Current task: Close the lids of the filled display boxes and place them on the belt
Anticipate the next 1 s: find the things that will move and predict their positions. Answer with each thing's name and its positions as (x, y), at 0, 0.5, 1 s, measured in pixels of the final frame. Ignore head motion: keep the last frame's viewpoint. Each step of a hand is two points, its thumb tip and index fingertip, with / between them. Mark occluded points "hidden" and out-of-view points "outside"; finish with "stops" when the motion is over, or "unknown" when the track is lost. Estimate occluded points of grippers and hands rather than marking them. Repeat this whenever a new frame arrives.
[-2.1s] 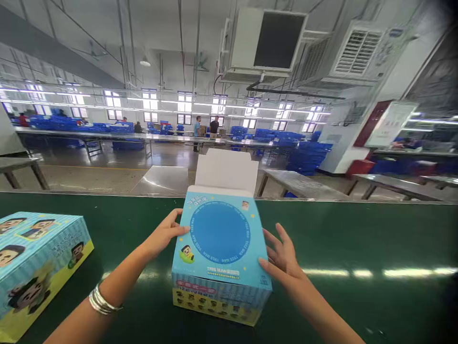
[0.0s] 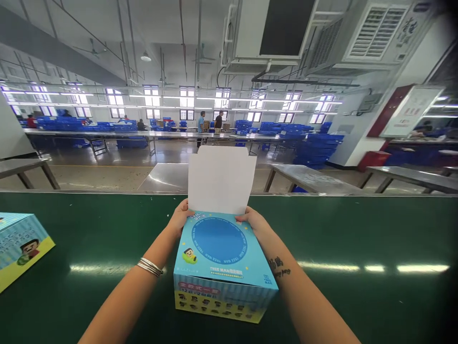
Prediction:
blue and yellow cartoon display box: (222, 260) (204, 266) (187, 258)
left hand: (197, 204)/(197, 201) (176, 238)/(182, 225) (163, 281)/(179, 260)
right hand: (235, 218)/(232, 207) (232, 238)/(230, 230) (198, 281)/(190, 273)

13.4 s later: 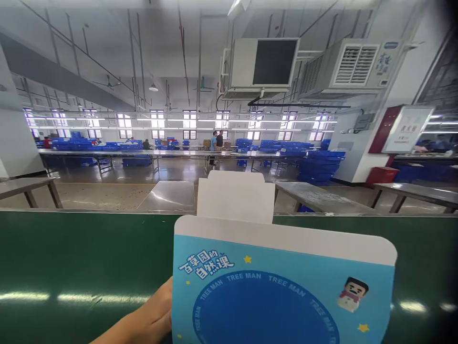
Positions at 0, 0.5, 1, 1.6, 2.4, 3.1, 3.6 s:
blue and yellow cartoon display box: hidden hidden (216, 279) (186, 290) (198, 297) (202, 310) (174, 303)

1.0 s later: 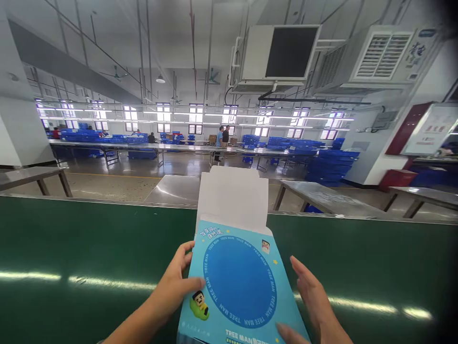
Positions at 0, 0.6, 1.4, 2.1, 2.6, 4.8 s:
blue and yellow cartoon display box: (238, 279) (202, 286) (212, 293) (219, 307) (195, 299) (126, 284)
blue and yellow cartoon display box: hidden hidden hidden outside outside (429, 311)
left hand: (209, 276)/(202, 244) (191, 234)/(194, 227) (187, 225)/(187, 227) (188, 249)/(189, 242) (171, 339)/(189, 297) (248, 305)/(254, 288)

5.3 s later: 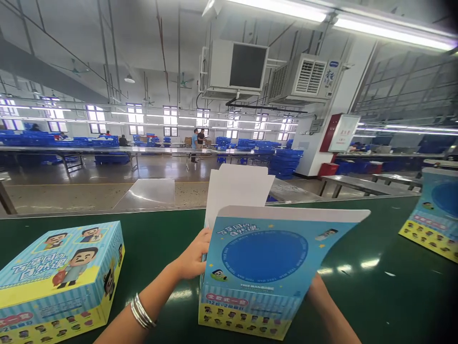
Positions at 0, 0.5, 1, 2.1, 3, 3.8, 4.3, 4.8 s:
blue and yellow cartoon display box: (254, 272) (227, 270) (198, 266) (159, 268) (191, 272) (170, 271) (154, 250) (133, 267)
left hand: (223, 261)/(232, 265) (214, 267)/(204, 263) (155, 277)/(179, 268) (154, 216)/(164, 217) unknown

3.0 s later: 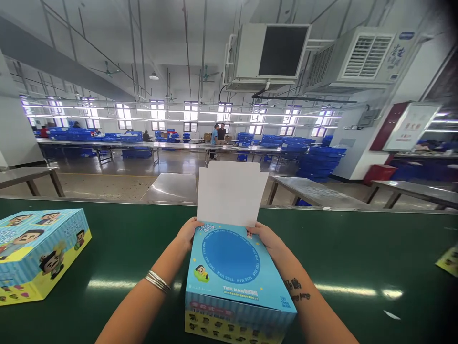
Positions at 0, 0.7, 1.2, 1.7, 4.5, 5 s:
blue and yellow cartoon display box: (233, 277) (219, 277) (202, 254) (184, 268) (101, 270) (101, 270)
blue and yellow cartoon display box: (449, 261) (449, 261) hidden hidden (304, 284) (289, 289)
right hand: (243, 230)/(241, 223) (237, 250)/(236, 243) (207, 302)/(202, 284) (187, 296)/(185, 285) unknown

